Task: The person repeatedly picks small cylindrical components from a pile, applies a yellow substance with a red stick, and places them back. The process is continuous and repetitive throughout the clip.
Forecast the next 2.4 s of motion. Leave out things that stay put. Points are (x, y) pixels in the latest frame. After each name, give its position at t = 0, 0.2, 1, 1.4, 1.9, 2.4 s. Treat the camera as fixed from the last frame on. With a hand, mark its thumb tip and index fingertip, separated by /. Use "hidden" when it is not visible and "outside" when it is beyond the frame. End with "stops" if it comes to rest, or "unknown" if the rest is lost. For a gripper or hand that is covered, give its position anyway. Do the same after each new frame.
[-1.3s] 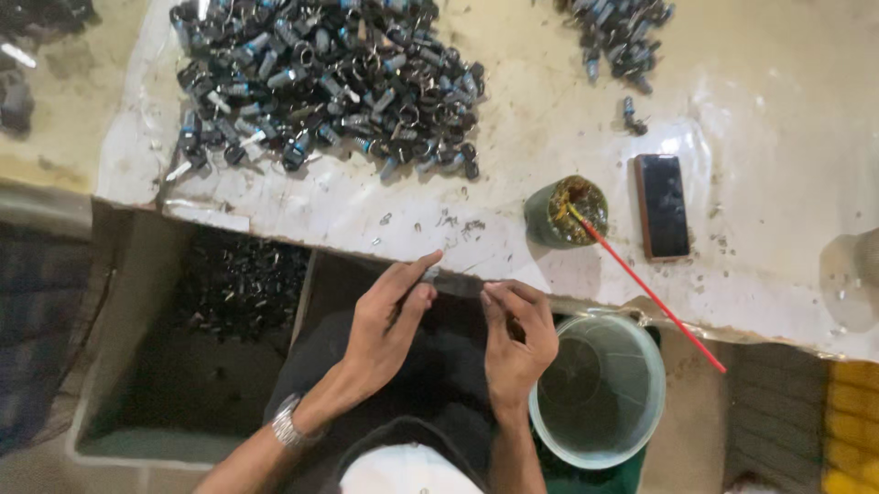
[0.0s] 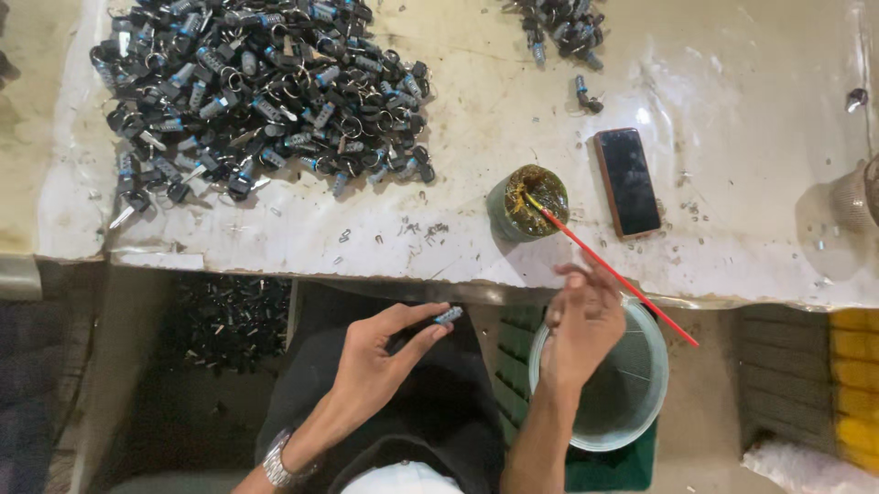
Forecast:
red applicator stick: (613, 272) (639, 293) (602, 275) stops
small lock cylinder with key: (442, 318) (429, 307) (267, 308) hidden hidden hidden
small lock cylinder with key: hidden hidden hidden hidden (336, 267) (412, 288)
left hand: (438, 332)/(443, 305) (428, 321)/(421, 295) (303, 317)/(291, 293) (348, 188)/(326, 180) (346, 273)/(340, 261) (411, 305)/(407, 278)
right hand: (563, 279)/(571, 263) (629, 287)/(631, 275) (596, 265)/(598, 257) (455, 282)/(463, 258) (458, 263)/(459, 248) (455, 256)/(459, 253)

